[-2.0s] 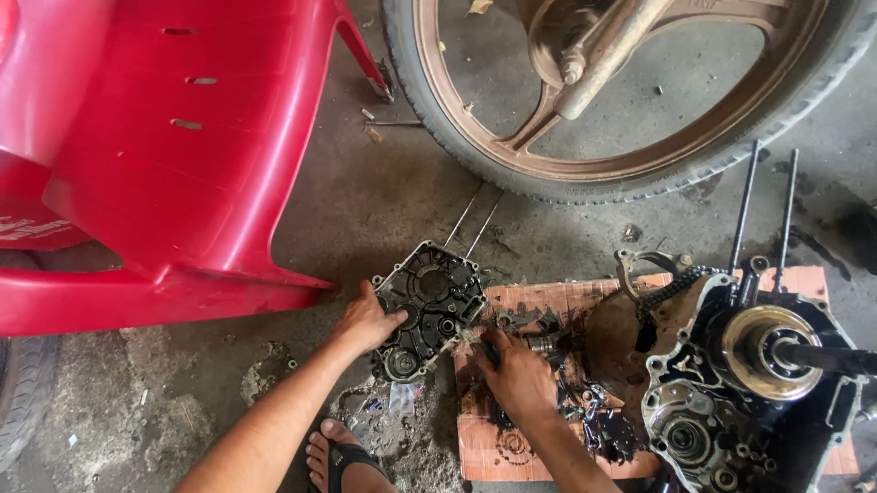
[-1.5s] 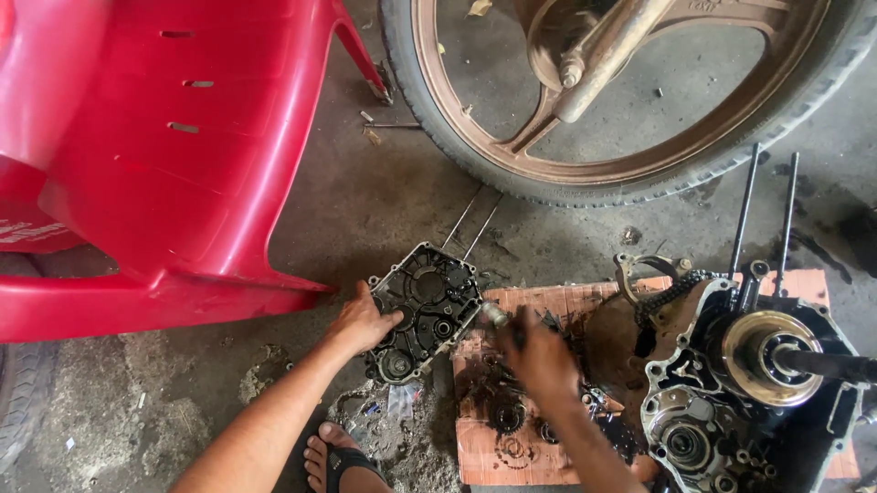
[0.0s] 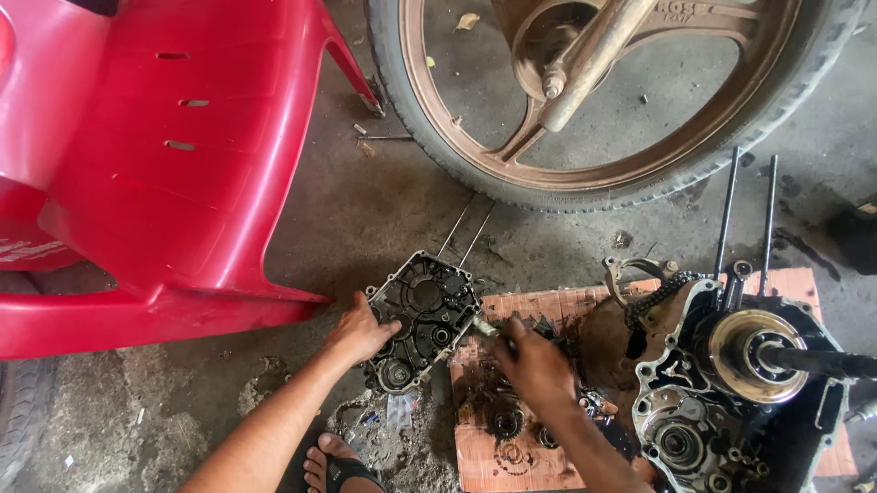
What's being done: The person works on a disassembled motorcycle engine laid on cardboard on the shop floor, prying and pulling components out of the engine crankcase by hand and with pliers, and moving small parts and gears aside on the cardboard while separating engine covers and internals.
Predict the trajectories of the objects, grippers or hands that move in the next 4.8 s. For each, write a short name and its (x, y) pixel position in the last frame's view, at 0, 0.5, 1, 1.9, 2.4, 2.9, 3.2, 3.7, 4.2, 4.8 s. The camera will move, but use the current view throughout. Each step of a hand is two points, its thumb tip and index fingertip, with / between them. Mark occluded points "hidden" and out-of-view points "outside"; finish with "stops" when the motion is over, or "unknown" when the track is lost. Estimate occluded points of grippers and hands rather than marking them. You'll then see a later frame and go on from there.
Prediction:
small crankcase half with long studs: (419, 318) (421, 320) (421, 321) (418, 321) (418, 320) (420, 320) (416, 319) (419, 321) (396, 331) (400, 336)
dark-handled scraper knife: (500, 340) (487, 362) (493, 362) (489, 363) (485, 366) (495, 348) (497, 334) (499, 343) (502, 334) (490, 363)
left hand: (400, 324)/(351, 289) (400, 325)/(351, 290) (400, 328)/(351, 294) (398, 327)/(349, 292) (399, 328)/(351, 293) (400, 327)/(350, 291) (398, 329)/(349, 292) (398, 326)/(350, 290) (375, 335)/(341, 287) (380, 340)/(349, 289)
right hand: (490, 350)/(495, 336) (479, 371)/(487, 349) (488, 363)/(493, 345) (481, 373)/(490, 346) (475, 377)/(489, 343) (489, 352)/(500, 336) (491, 348)/(503, 323) (486, 338)/(495, 328) (495, 337)/(502, 325) (481, 373)/(487, 343)

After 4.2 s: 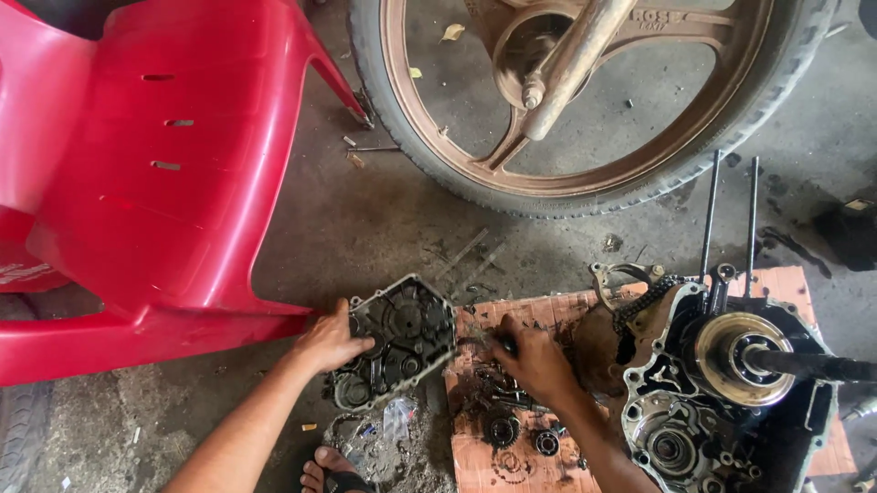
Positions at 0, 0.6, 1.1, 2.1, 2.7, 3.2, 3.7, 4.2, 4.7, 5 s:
small crankcase half with long studs: (393, 340) (397, 345) (395, 342) (388, 348) (386, 347) (390, 353) stops
dark-handled scraper knife: (497, 340) (487, 369) (489, 338) (483, 351) (475, 336) (480, 341) (483, 343) (479, 346) (488, 336) (483, 366)
left hand: (372, 344)/(337, 297) (377, 350)/(346, 299) (373, 346)/(345, 298) (367, 350)/(351, 292) (365, 350)/(351, 290) (369, 356)/(353, 298) stops
right hand: (491, 343)/(497, 331) (477, 379)/(484, 349) (478, 351)/(491, 332) (475, 367)/(480, 330) (474, 363)/(477, 330) (479, 364)/(482, 342) (482, 363)/(481, 338) (474, 366)/(478, 337) (484, 354)/(491, 315) (481, 383)/(481, 348)

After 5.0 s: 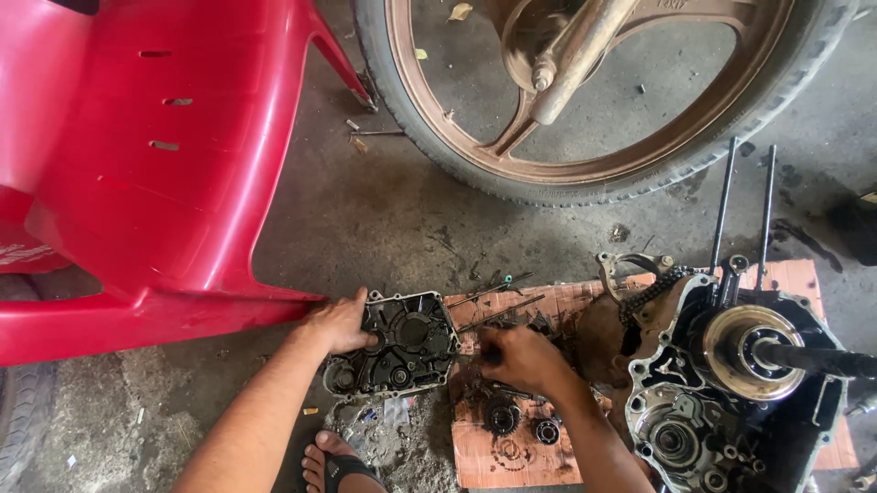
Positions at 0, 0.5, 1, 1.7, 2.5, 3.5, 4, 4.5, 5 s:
dark-handled scraper knife: (485, 353) (490, 360) (496, 361) (480, 363) (484, 368) (486, 364) (488, 360) (479, 359) (466, 401)
right hand: (483, 371)/(484, 336) (482, 377)/(483, 337) (488, 372)/(493, 341) (484, 370)/(484, 341) (486, 376)/(489, 354) (486, 371)/(484, 346) (495, 366)/(492, 342) (480, 372)/(483, 346) (461, 408)/(462, 392)

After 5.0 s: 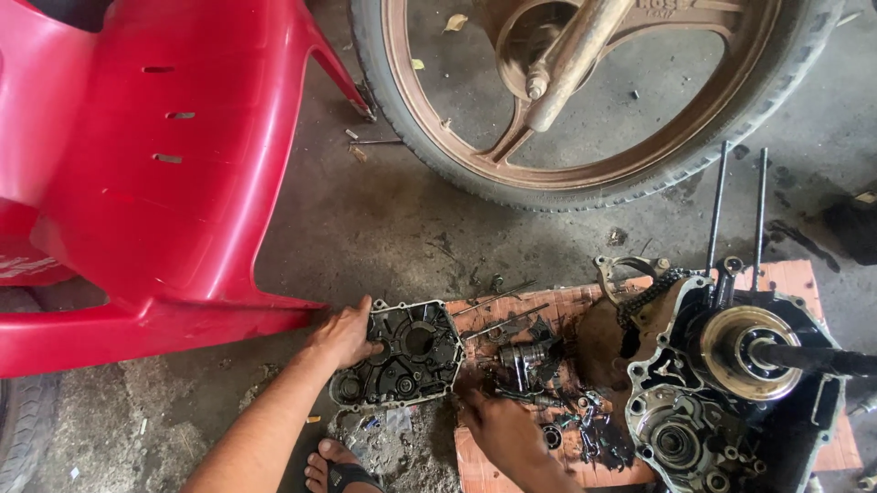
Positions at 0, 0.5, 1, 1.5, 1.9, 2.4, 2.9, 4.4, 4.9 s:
small crankcase half with long studs: (400, 353) (402, 353) (406, 352) (404, 350) (395, 334) (432, 331) (427, 319) (427, 310) (422, 311)
dark-handled scraper knife: (467, 405) (477, 394) (461, 400) (460, 422) (520, 388) (506, 398) (522, 392) (515, 365) (516, 338)
left hand: (377, 350)/(362, 293) (379, 350)/(363, 293) (382, 352)/(364, 296) (380, 349)/(366, 290) (371, 329)/(369, 269) (411, 283)/(414, 254) (446, 352)/(462, 295) (502, 364)/(459, 297) (500, 337)/(456, 296)
right hand: (462, 413)/(463, 396) (470, 398)/(476, 397) (454, 399)/(458, 415) (446, 420)/(454, 423) (506, 381)/(519, 375) (499, 408)/(497, 373) (516, 400)/(514, 373) (514, 378)/(518, 353) (514, 350)/(517, 318)

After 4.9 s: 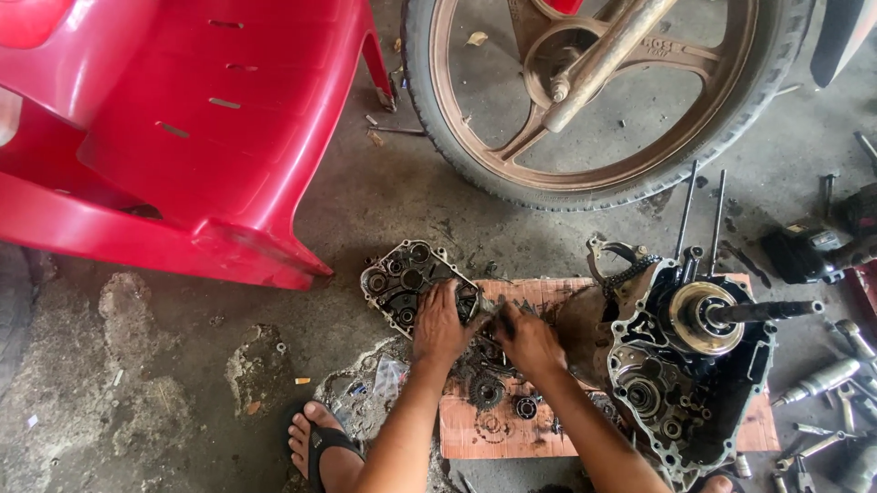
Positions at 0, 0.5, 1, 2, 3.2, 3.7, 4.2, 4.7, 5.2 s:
dark-handled scraper knife: (500, 322) (499, 342) (499, 340) (507, 335) (505, 330) (504, 328) (498, 347) (484, 353) (470, 364)
left hand: (488, 317)/(451, 279) (485, 348)/(455, 279) (487, 344)/(454, 278) (480, 344)/(454, 275) (478, 340)/(454, 275) (478, 343)/(454, 274) (466, 352)/(455, 270) (453, 346)/(460, 266) (443, 303)/(439, 261)
right hand: (498, 331)/(503, 304) (501, 356)/(506, 336) (496, 355)/(501, 329) (506, 352)/(510, 317) (500, 349)/(504, 321) (501, 346)/(501, 327) (497, 363)/(501, 337) (485, 367)/(489, 348) (469, 379)/(473, 350)

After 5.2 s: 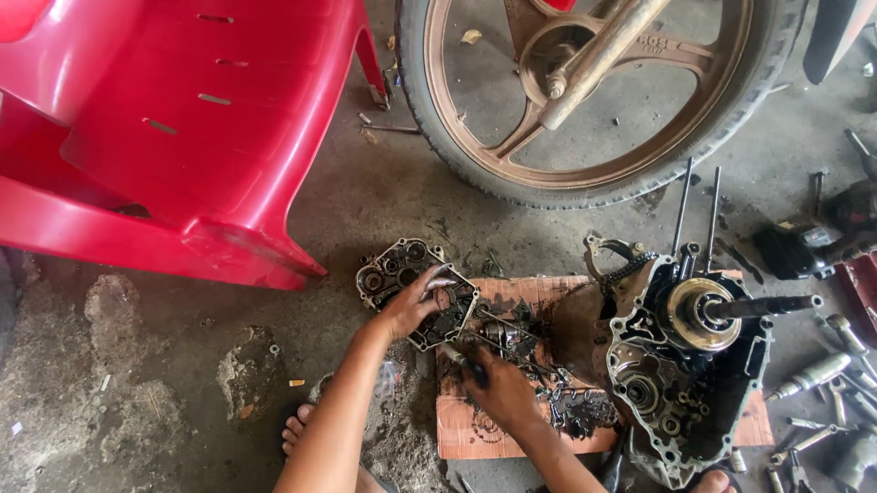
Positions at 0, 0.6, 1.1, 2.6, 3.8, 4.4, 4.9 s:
small crankcase half with long studs: (417, 290) (423, 295) (413, 297) (427, 270) (421, 271) stops
dark-handled scraper knife: (469, 366) (513, 335) (509, 325) (463, 357) (435, 353) (447, 334) (448, 333)
left hand: (441, 304)/(437, 262) (374, 280)/(372, 276) (374, 314)/(369, 324) (413, 381)/(387, 355) (399, 376)/(365, 349) (386, 374)/(366, 363) (388, 377)/(363, 353)
right hand: (467, 380)/(472, 352) (507, 341)/(524, 322) (510, 345)/(521, 330) (461, 358)/(456, 352) (448, 346)/(441, 346) (450, 335)/(450, 336) (447, 342)/(450, 337)

